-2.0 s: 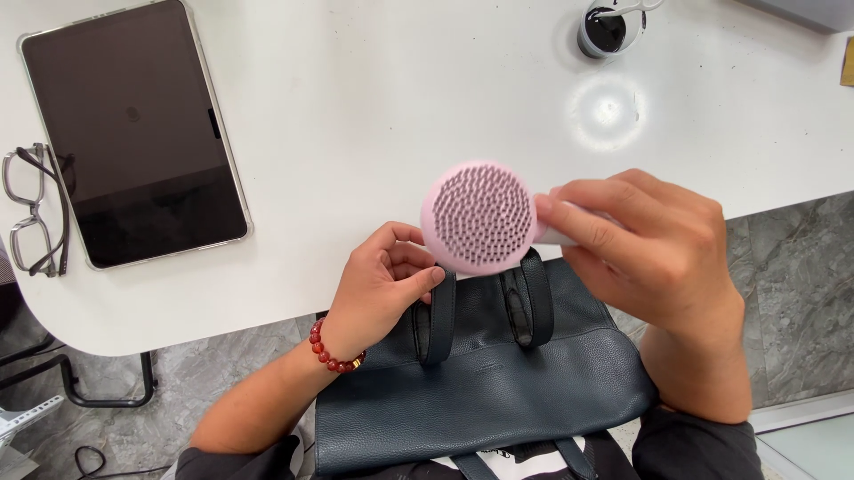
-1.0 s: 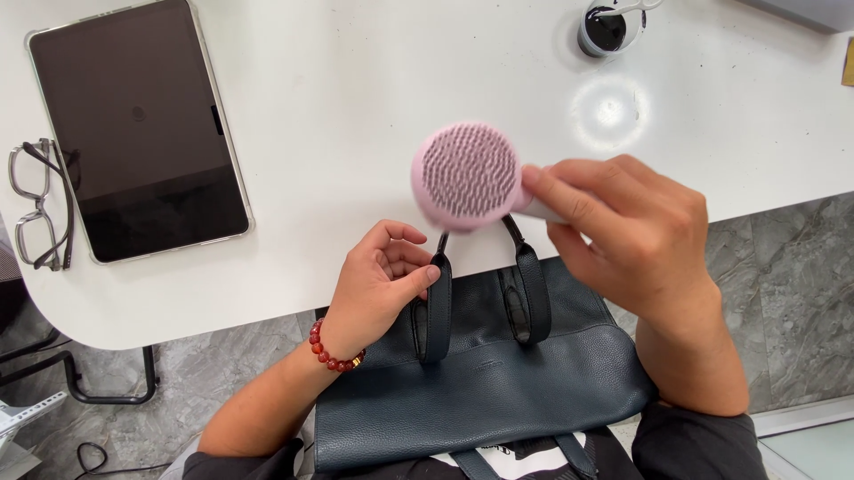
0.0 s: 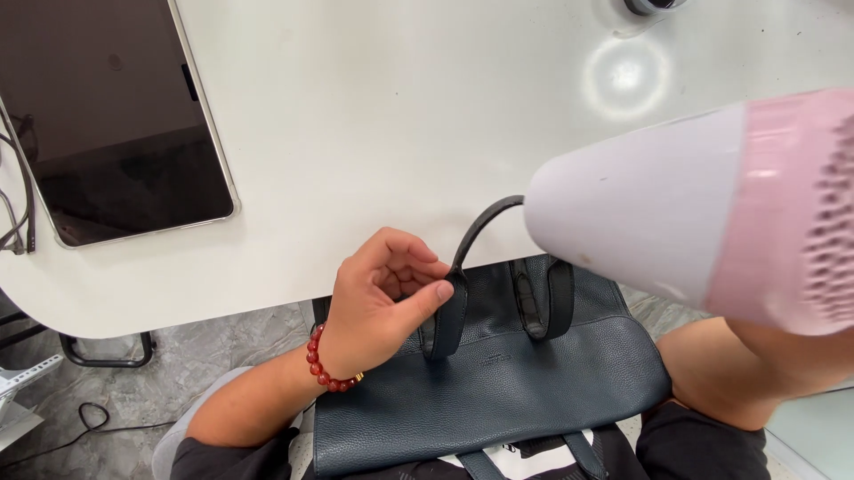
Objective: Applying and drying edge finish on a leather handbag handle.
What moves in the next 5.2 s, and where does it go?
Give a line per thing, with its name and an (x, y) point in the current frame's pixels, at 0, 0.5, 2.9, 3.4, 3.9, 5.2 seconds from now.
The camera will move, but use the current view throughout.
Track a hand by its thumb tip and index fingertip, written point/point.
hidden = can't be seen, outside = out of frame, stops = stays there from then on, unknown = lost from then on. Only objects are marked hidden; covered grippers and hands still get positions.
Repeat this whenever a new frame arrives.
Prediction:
pink and white hair dryer: (707, 213) (534, 228) (706, 150) (717, 143) (779, 289) (639, 390)
dark leather handbag: (488, 372) (494, 371) (508, 357) (499, 360) (482, 360) (490, 361)
left hand: (444, 288)/(430, 258) (436, 260)/(423, 238) (440, 280)/(422, 255) (459, 313)/(435, 276) (469, 348)/(452, 301) (469, 355)/(451, 307)
right hand: (658, 187)/(699, 147) (586, 218)/(608, 195) (702, 197)/(711, 170) (721, 193)/(722, 161) (709, 274)/(754, 238) (643, 312)/(707, 343)

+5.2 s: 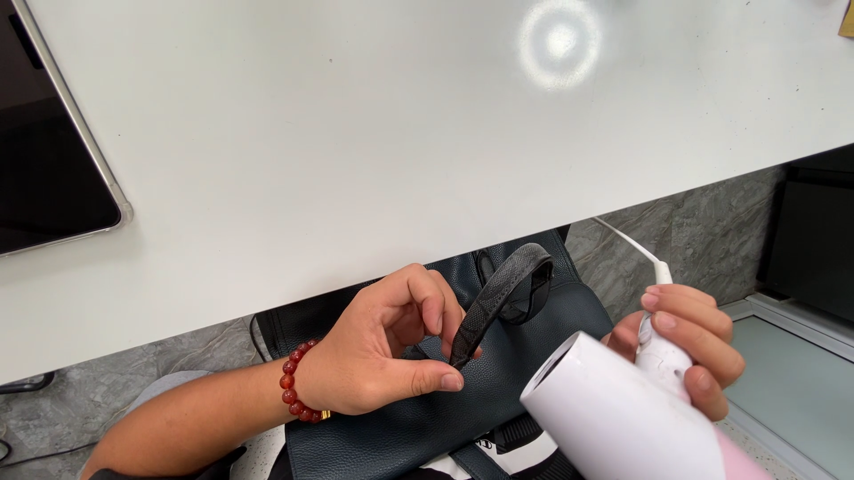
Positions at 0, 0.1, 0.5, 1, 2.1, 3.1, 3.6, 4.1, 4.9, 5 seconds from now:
pink and white hair dryer: (638, 416) (630, 419) (751, 366) (716, 330) (660, 229) (723, 82) (664, 101) stops
dark leather handbag: (478, 387) (476, 387) (471, 372) (466, 353) (469, 369) (479, 361) (478, 394) (470, 470) (532, 473) (536, 430)
left hand: (454, 381)/(431, 328) (455, 384)/(432, 330) (448, 366)/(430, 319) (425, 306)/(409, 272) (427, 290)/(413, 263) (426, 289)/(407, 267) (415, 297)/(397, 277) (416, 310)/(403, 287) (461, 344)/(452, 342) (460, 327)/(449, 324)
right hand: (622, 317)/(697, 358) (626, 316)/(696, 359) (645, 297)/(731, 324) (639, 278)/(730, 290) (634, 208)/(707, 178) (682, 171)/(757, 121) (572, 453)/(551, 405) outside (535, 325)/(550, 233) (535, 307)/(534, 225)

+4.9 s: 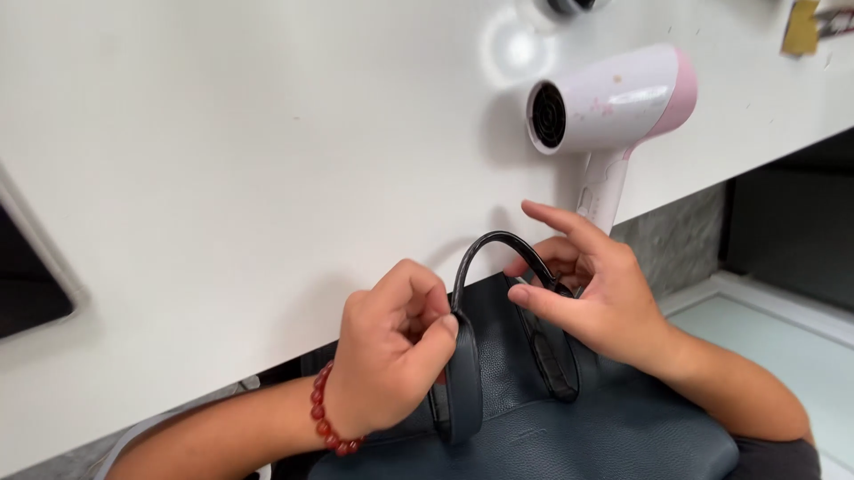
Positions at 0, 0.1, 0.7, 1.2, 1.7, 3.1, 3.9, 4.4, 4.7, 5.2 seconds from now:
dark leather handbag: (527, 424) (525, 382) (506, 293) (502, 286) (497, 284) (466, 307) (486, 314) (518, 346) (529, 357) (535, 364)
left hand: (448, 316)/(439, 314) (445, 301)/(434, 298) (421, 265)/(407, 256) (430, 261)/(412, 252) (436, 264)/(415, 258) (434, 333)/(401, 328) (420, 333)/(394, 320) (414, 308)/(384, 275) (417, 311)/(391, 288) (421, 311)/(397, 294)
right hand: (517, 296)/(519, 211) (516, 279)/(505, 206) (530, 248)/(509, 206) (533, 257)/(507, 216) (527, 257)/(497, 213) (510, 270)/(457, 218) (519, 266)/(470, 213) (536, 207)/(528, 144) outside outside

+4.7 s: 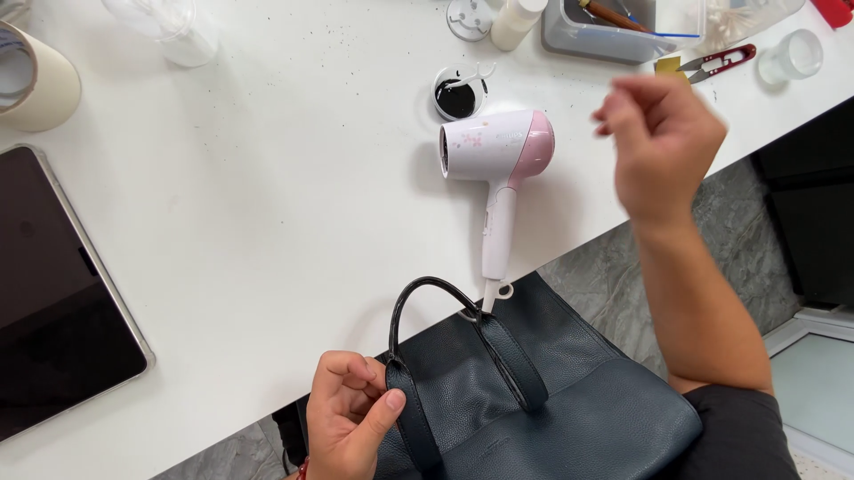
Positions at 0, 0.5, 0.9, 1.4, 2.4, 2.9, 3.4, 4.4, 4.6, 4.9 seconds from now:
dark leather handbag: (502, 416) (503, 421) (491, 414) (483, 407) (482, 407) (477, 407) (464, 399) (413, 352) stops
thin white applicator pick: (471, 77) (475, 83) (490, 84) (489, 83) (501, 93) (516, 89) (491, 142) (436, 259) stops
left hand: (395, 389)/(369, 372) (395, 389)/(373, 377) (390, 381)/(370, 369) (393, 377)/(378, 363) (394, 377)/(379, 363) (398, 376)/(384, 364) (394, 364)/(381, 353) stops
right hand: (611, 101)/(608, 97) (489, 77)/(503, 61) (510, 75)/(514, 78) (520, 81)/(520, 76) (534, 86)/(525, 84) (565, 86)/(561, 84) (572, 190)/(566, 163) (482, 277)/(460, 256) stops

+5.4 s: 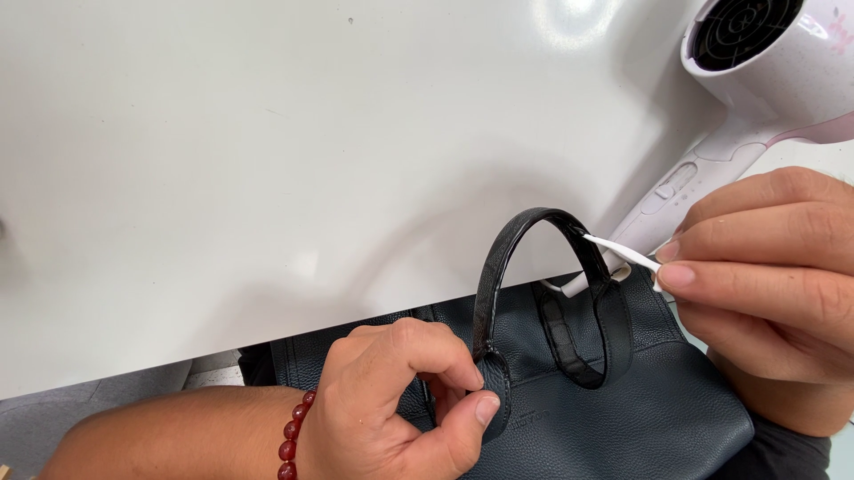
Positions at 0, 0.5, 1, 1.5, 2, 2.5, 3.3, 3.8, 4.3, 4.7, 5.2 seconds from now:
thin white applicator pick: (624, 252) (622, 249) (631, 254) (628, 250) (635, 252) (626, 245) (628, 248) (633, 249) (662, 266) (661, 255) (657, 257)
right hand: (655, 287)/(671, 267) (661, 283)/(667, 266) (663, 292)/(679, 276) (670, 286)/(675, 269) (672, 289)/(687, 274) (671, 283)/(676, 263) (665, 288)/(676, 268) (662, 284)/(680, 267) (692, 275)/(733, 245) (729, 270)/(742, 244) (704, 276)/(733, 259)

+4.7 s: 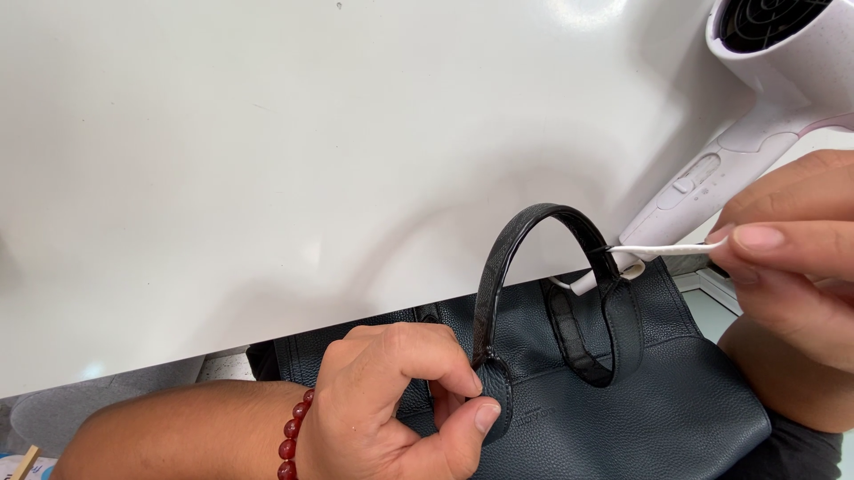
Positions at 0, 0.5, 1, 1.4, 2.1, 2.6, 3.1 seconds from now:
dark leather handbag: (539, 403) (533, 393) (546, 391) stops
thin white applicator pick: (664, 249) (660, 253) (632, 245) (628, 244) (632, 247) (635, 248) (626, 246)
right hand: (733, 264)/(747, 236) (707, 271)/(737, 253) (668, 276)/(687, 249) (662, 275)/(680, 246) (663, 277)/(686, 249) (662, 277)/(684, 253) (651, 275)/(675, 246)

